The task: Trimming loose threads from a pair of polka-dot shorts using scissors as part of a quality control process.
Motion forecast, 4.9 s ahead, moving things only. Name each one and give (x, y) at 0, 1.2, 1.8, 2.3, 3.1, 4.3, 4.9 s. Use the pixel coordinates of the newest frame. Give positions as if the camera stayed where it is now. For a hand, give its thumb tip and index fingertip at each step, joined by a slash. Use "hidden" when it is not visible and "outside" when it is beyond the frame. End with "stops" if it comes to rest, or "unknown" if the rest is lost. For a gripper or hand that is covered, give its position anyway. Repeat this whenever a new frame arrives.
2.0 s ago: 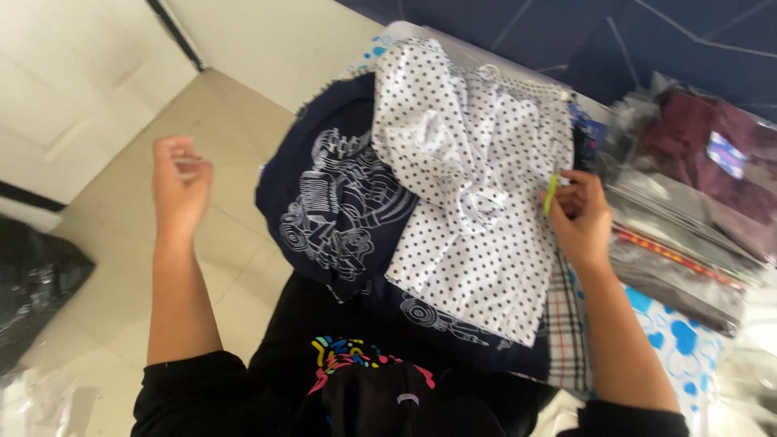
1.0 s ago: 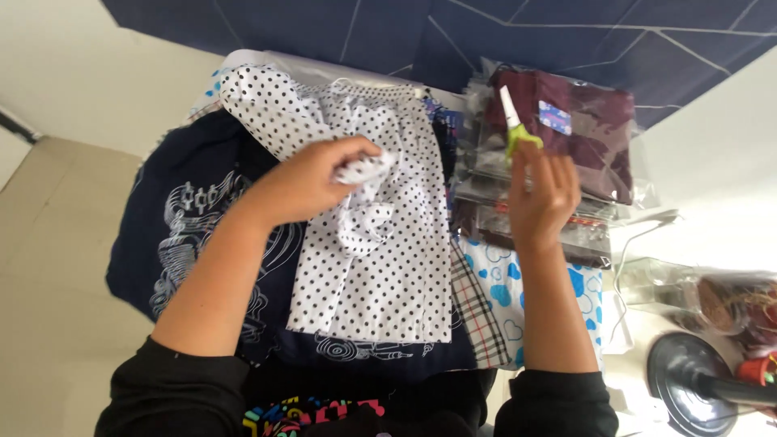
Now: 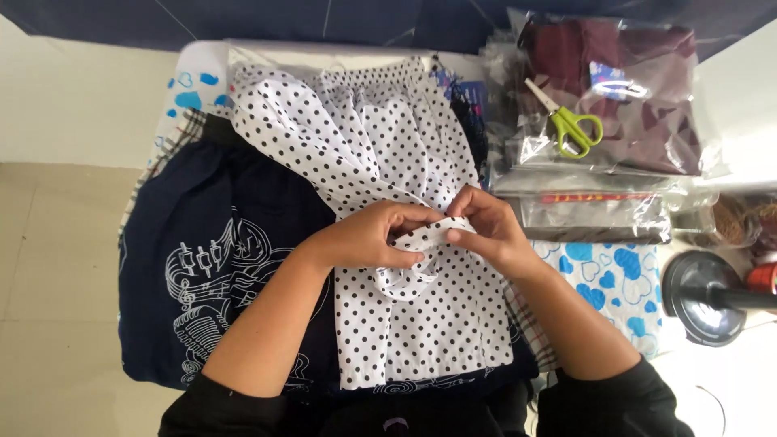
left hand: (422, 261)/(449, 227) (430, 207)/(418, 224) (420, 210)/(396, 236) (416, 205)/(391, 233) (415, 199)/(390, 225) (445, 223)/(444, 229) (451, 220)/(445, 230)
right hand: (445, 236)/(451, 226) (473, 215)/(468, 231) (465, 246)/(462, 251) (454, 260)/(460, 250) (452, 247)/(455, 246) (463, 217)/(460, 233) (450, 240)/(452, 232)

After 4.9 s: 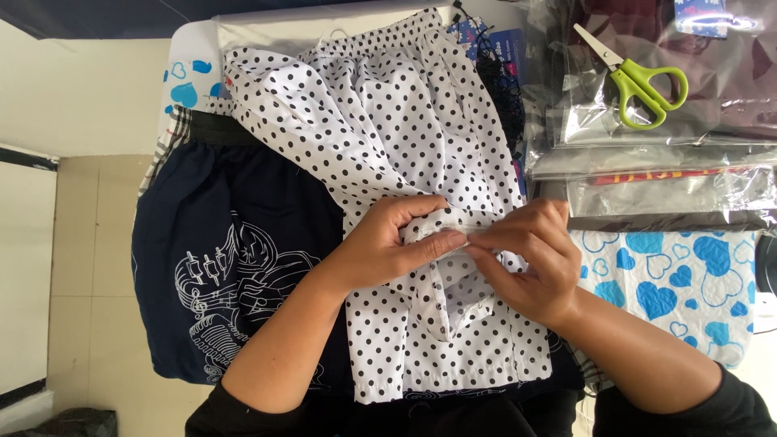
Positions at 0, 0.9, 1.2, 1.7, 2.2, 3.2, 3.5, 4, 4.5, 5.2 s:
left hand: (462, 231)/(457, 241) (464, 232)/(452, 242) (463, 231)/(448, 242) (455, 231)/(442, 244) (465, 237)/(452, 244) (466, 231)/(455, 235) (463, 224)/(456, 231) (457, 220)/(454, 233) (460, 224)/(461, 230) (457, 242)/(447, 217)
right hand: (468, 245)/(470, 236) (483, 242)/(481, 240) (477, 238)/(476, 229) (481, 244)/(484, 241) (474, 237)/(479, 237) (477, 228)/(473, 225) (478, 224)/(471, 224) (482, 226)/(471, 228) (487, 220)/(473, 227) (500, 204)/(491, 216)

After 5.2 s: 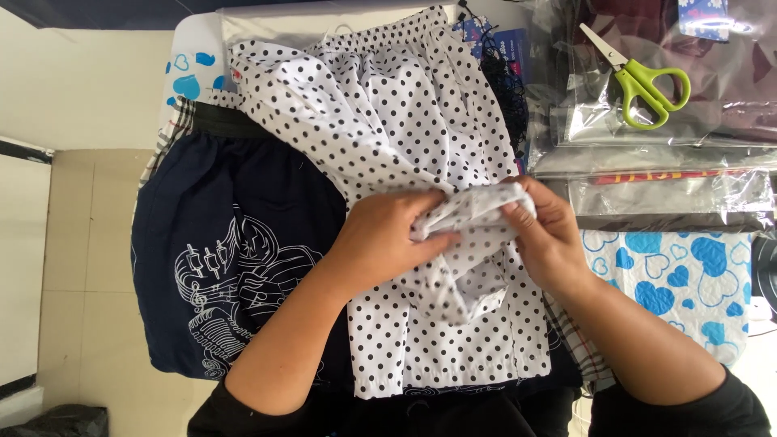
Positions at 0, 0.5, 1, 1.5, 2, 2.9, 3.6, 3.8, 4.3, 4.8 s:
white polka-dot shorts: (422, 197) (428, 198) (432, 200) (430, 200) (435, 200) (437, 202) stops
left hand: (462, 238)/(452, 213) (439, 217)/(450, 188) (435, 207)/(448, 174) (457, 245)/(447, 178) (426, 199)/(439, 164) (462, 250)/(439, 180) (436, 199)/(449, 178) (422, 183)/(435, 164) (448, 208)/(448, 205) (449, 204)/(457, 204)
right hand: (504, 202)/(495, 214) (524, 186)/(510, 196) (462, 260)/(472, 208) (490, 212)/(484, 219) (526, 178)/(509, 180) (559, 155)/(507, 174) (498, 229)/(496, 200) (486, 234)/(476, 225) (495, 195)/(521, 154) (465, 238)/(455, 225)

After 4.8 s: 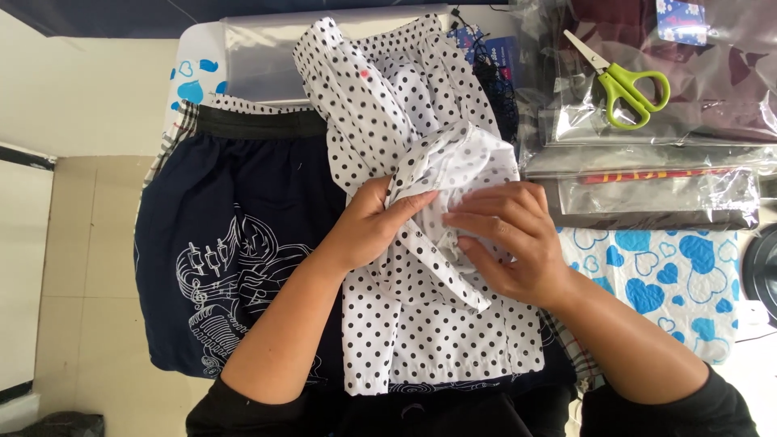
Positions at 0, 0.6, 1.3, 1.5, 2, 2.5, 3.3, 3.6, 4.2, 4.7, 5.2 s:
left hand: (440, 199)/(448, 200) (422, 198)/(433, 161) (455, 233)/(460, 216) (458, 228)/(459, 217) (459, 225)/(460, 221) (455, 220)/(458, 215) (456, 216)/(455, 213) (460, 222)/(459, 214) (448, 221)/(458, 222) (458, 238)/(457, 230) (463, 231)/(466, 229)
right hand: (457, 233)/(447, 220) (481, 217)/(469, 223) (502, 204)/(501, 209) (495, 198)/(503, 194) (459, 225)/(470, 227) (468, 226)/(482, 232) (475, 229)/(480, 225) (476, 217)/(477, 221) (476, 211)/(474, 216) (478, 210)/(477, 217) (637, 131)/(614, 119)

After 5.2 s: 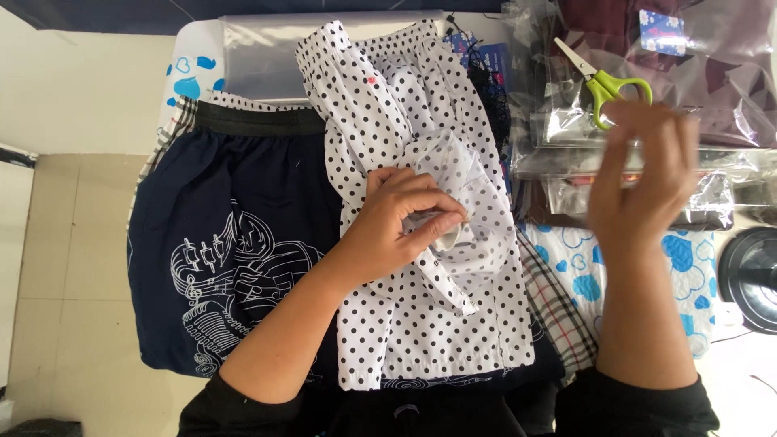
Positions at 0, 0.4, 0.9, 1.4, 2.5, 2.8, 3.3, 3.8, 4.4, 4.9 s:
white polka-dot shorts: (425, 204) (422, 205) (422, 204) (421, 203) (411, 201) (410, 200) (410, 200) (408, 198) (413, 197) (415, 197)
green-handled scissors: (606, 86) (601, 91) (600, 90) (598, 91) (552, 235) (504, 240) (499, 238) (500, 225) (494, 229) (488, 232)
left hand: (460, 226)/(463, 225) (453, 215)/(468, 213) (452, 212)/(472, 208) (457, 228)/(469, 216) (442, 212)/(440, 209) (447, 218)/(444, 219) (444, 217)/(442, 216) (445, 216)/(443, 215) (450, 216)/(447, 218) (451, 217)/(448, 217)
right hand: (623, 133)/(602, 122) (633, 105)/(624, 86) (623, 103)/(623, 87) (631, 105)/(632, 81) (561, 224)/(542, 210) (527, 256)/(510, 224) (518, 256)/(502, 222) (516, 245)/(508, 205) (512, 243)/(505, 211) (505, 244)/(498, 214)

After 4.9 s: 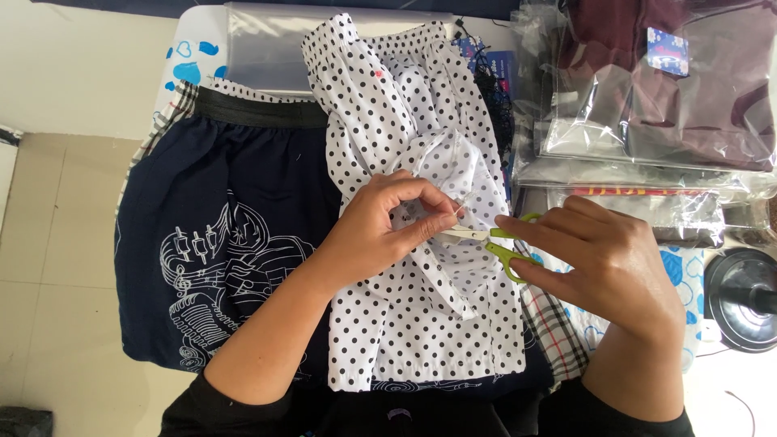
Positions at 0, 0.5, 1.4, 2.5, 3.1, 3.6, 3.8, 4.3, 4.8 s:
green-handled scissors: (493, 242) (493, 243) (488, 249) (484, 251) (524, 220) (521, 222) (530, 208) (490, 213) (514, 194)
left hand: (456, 224)/(452, 224) (457, 224)/(453, 226) (459, 227)/(452, 231) (460, 229)/(453, 233) (431, 196)/(431, 205) (427, 189)/(430, 196) (433, 189)/(435, 200) (440, 194)/(441, 181) (460, 228)/(461, 202)
right hand: (507, 254)/(501, 223) (504, 254)/(499, 230) (500, 264)/(497, 234) (493, 264)/(489, 238) (525, 238)/(527, 207) (515, 234)/(517, 204) (496, 220)/(516, 184) (458, 219)/(483, 199) (470, 209)/(501, 184)

